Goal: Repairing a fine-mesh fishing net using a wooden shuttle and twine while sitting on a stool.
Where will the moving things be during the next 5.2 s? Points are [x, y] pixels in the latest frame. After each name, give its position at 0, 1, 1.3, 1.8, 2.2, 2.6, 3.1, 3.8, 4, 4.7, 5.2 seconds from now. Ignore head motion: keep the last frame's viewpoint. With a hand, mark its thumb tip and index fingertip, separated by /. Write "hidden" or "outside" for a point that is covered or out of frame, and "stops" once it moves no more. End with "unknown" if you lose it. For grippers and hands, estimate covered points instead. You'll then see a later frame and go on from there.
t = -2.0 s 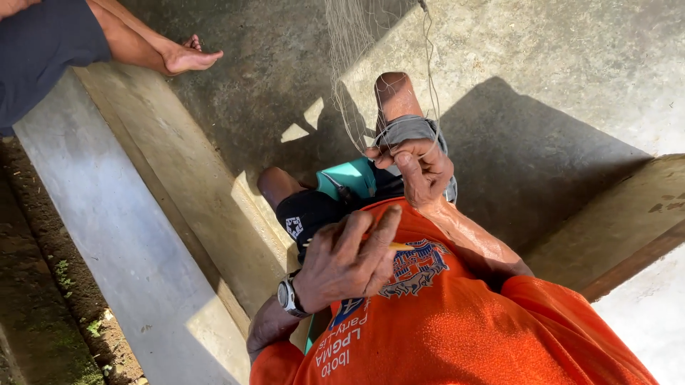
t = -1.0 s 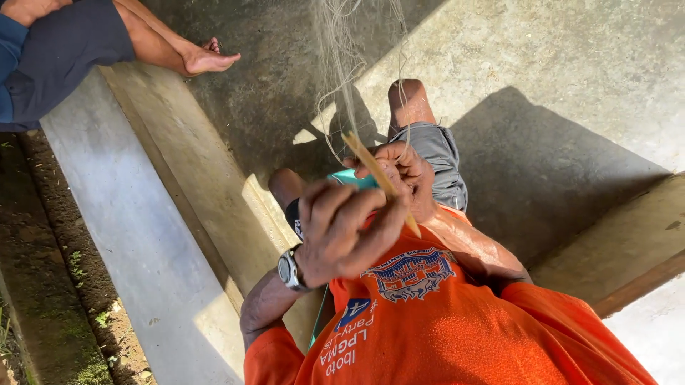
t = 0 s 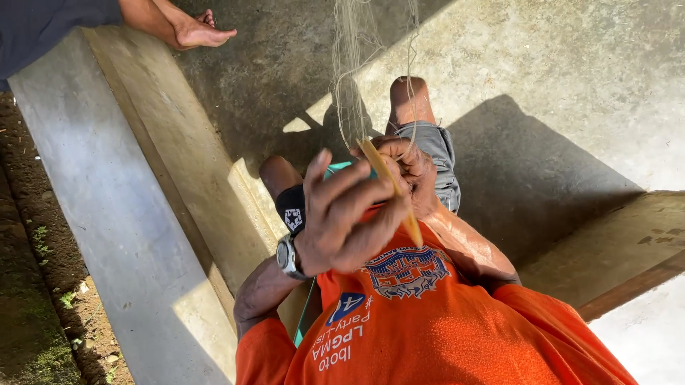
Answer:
wooden netting shuttle: [390, 186] [391, 239] [335, 198] [288, 187] [227, 213] [205, 216] [209, 224] [186, 214] [188, 214] [186, 209] [186, 203]
fine-mesh fishing net: [369, 64] [384, 86] [377, 83] [330, 63] [261, 63] [253, 69] [245, 77] [242, 96] [245, 98] [246, 95] [258, 90]
left hand: [402, 192]/[411, 201] [391, 238]/[406, 216] [364, 188]/[374, 179] [309, 168]/[318, 154] [246, 192]/[258, 183] [215, 198]/[231, 194] [202, 202]/[220, 201] [168, 191]/[184, 187] [170, 190]/[186, 186] [171, 187]/[187, 184] [180, 174]/[196, 171]
right hand: [371, 162]/[365, 167] [421, 161]/[391, 142] [417, 158]/[385, 137] [378, 144]/[338, 126] [337, 94]/[306, 86] [320, 107]/[304, 90] [298, 115]/[282, 99] [298, 164]/[293, 130] [300, 162]/[297, 133] [319, 145]/[309, 131] [336, 128]/[331, 129]

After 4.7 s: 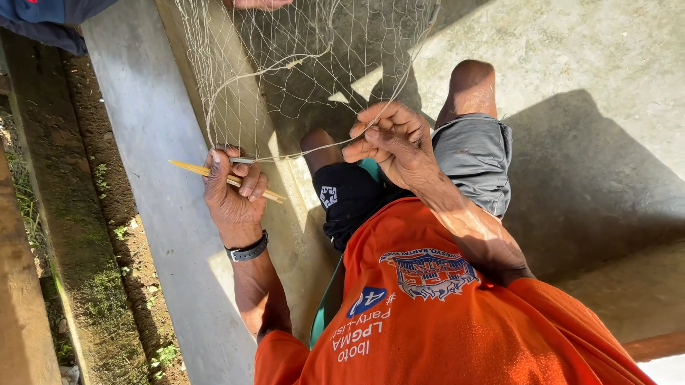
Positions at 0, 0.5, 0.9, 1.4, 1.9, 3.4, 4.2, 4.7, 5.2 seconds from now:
wooden netting shuttle: [230, 180] [231, 173] [262, 139] [281, 142] [294, 141] [314, 151] [318, 148] [322, 146] [390, 172]
fine-mesh fishing net: [302, 70] [314, 64] [357, 67] [365, 71] [361, 72] [376, 61] [386, 63] [388, 56] [445, 43]
left hand: [218, 155]/[234, 155] [227, 144]/[243, 142] [283, 114]/[295, 119] [307, 114]/[318, 119] [321, 114]/[330, 115] [341, 130]/[350, 131] [349, 129]/[359, 131] [349, 129]/[363, 118] [387, 177]/[390, 163]
right hand: [370, 132]/[362, 116] [390, 114]/[385, 114] [434, 132]/[435, 125] [443, 131]/[457, 116] [438, 134]/[436, 108] [438, 135]/[444, 125] [466, 138]/[458, 128] [469, 136]/[463, 130] [481, 136]/[475, 130]

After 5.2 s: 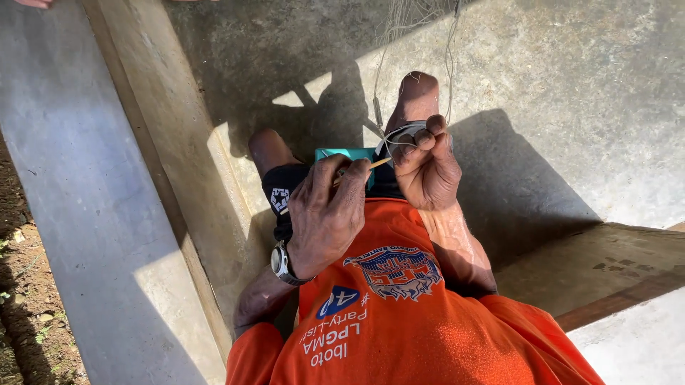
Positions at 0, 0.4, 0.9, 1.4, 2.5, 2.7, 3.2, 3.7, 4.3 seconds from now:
wooden netting shuttle: [369, 167] [374, 155] [408, 150] [441, 34] [422, 71] [419, 77] [367, 131] [211, 231] [334, 120]
fine-mesh fishing net: [413, 48] [405, 46] [430, 25] outside [426, 124] [428, 26] [411, 27] [416, 41] [416, 48]
left hand: [366, 172]/[370, 157] [371, 154]/[372, 125] [406, 157]/[406, 145] [428, 54]/[426, 46] [376, 82]/[403, 66] [376, 70]/[404, 78] [355, 121]/[364, 128] [179, 225]/[199, 229] [362, 122]/[377, 120]
right hand: [443, 138]/[438, 132] [417, 149]/[415, 142] [409, 160]/[416, 153] [409, 139]/[407, 137] [418, 145]/[426, 139] [396, 157]/[405, 151] [376, 172]/[382, 170] [388, 160]/[390, 151] [379, 164]/[386, 160]

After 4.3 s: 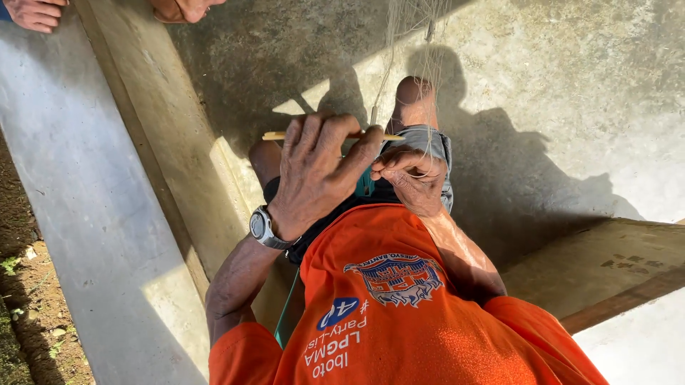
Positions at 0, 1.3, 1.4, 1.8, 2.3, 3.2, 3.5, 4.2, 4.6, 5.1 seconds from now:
wooden netting shuttle: [334, 136] [536, 307] [544, 315] [560, 317] [535, 324] [349, 123] [354, 139] [348, 202] [360, 217] [389, 241]
fine-mesh fishing net: [412, 59] [423, 65] [416, 55] [436, 48] [431, 45] [419, 42] [417, 61] [410, 75] [421, 84] [422, 85]
left hand: [362, 137]/[376, 134] [511, 292]/[535, 305] [518, 295]/[541, 311] [552, 322]/[584, 335] [512, 315]/[542, 316] [367, 122]/[379, 122] [379, 140]/[392, 138] [341, 198]/[360, 183] [364, 192]/[364, 174] [386, 223]/[398, 197]
right hand: [381, 173]/[387, 170] [419, 152]/[422, 140] [418, 148]/[418, 138] [435, 146]/[440, 138] [430, 139]/[427, 137] [415, 143]/[406, 143] [413, 149]/[405, 149] [400, 145]/[394, 147] [422, 146]/[415, 150] [432, 151]/[425, 145]

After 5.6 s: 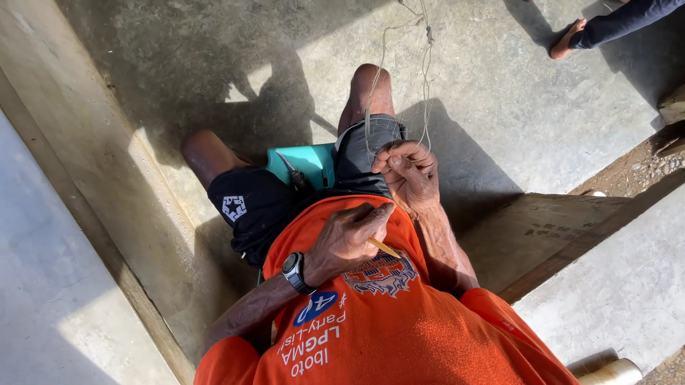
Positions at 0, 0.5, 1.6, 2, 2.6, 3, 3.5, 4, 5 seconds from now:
wooden netting shuttle: [378, 245] [368, 232] [337, 105] [371, 114] [327, 120] [366, 125] [337, 172] [364, 252] [358, 119]
fine-mesh fishing net: [402, 59] [414, 68] [397, 25] [369, 12] [372, 20] [365, 22] [380, 32] [384, 56] [393, 29]
left hand: [379, 223]/[395, 211] [395, 213]/[393, 179] [364, 102]/[375, 99] [396, 125]/[407, 116] [351, 122]/[362, 115] [391, 133]/[396, 114] [322, 163]/[335, 147] [365, 254]/[377, 224] [386, 123]/[386, 125]
right hand: [394, 159]/[393, 151] [415, 149]/[407, 148] [388, 119]/[379, 117] [372, 130]/[365, 131] [379, 126]/[370, 128] [368, 128]/[361, 130] [377, 123]/[372, 126] [389, 140]/[385, 134] [394, 141]/[385, 143]

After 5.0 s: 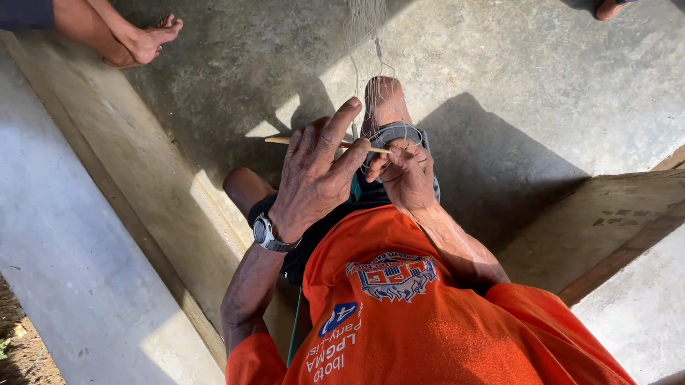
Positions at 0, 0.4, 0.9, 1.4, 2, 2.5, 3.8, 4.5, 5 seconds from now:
wooden netting shuttle: [332, 144] [375, 168] [353, 227] [303, 159] [374, 204] [522, 25] [383, 173] [497, 273] [511, 274]
fine-mesh fishing net: [369, 51] [343, 50] [356, 64] [354, 55] [328, 47] [345, 60] [335, 57] [350, 74] [345, 75]
left hand: [357, 144]/[360, 144] [391, 187]/[395, 187] [338, 218]/[345, 203] [305, 158]/[316, 155] [407, 241]/[414, 233] [476, 169]/[488, 162] [420, 225]/[429, 214] [483, 268]/[498, 273] [499, 272]/[515, 276]
right hand: [392, 152]/[384, 156] [371, 149]/[364, 150] [364, 138]/[355, 139] [382, 148]/[354, 130] [363, 152]/[345, 158] [374, 162]/[363, 139] [345, 165]/[344, 161] [359, 160]/[360, 142] [372, 173]/[360, 161]

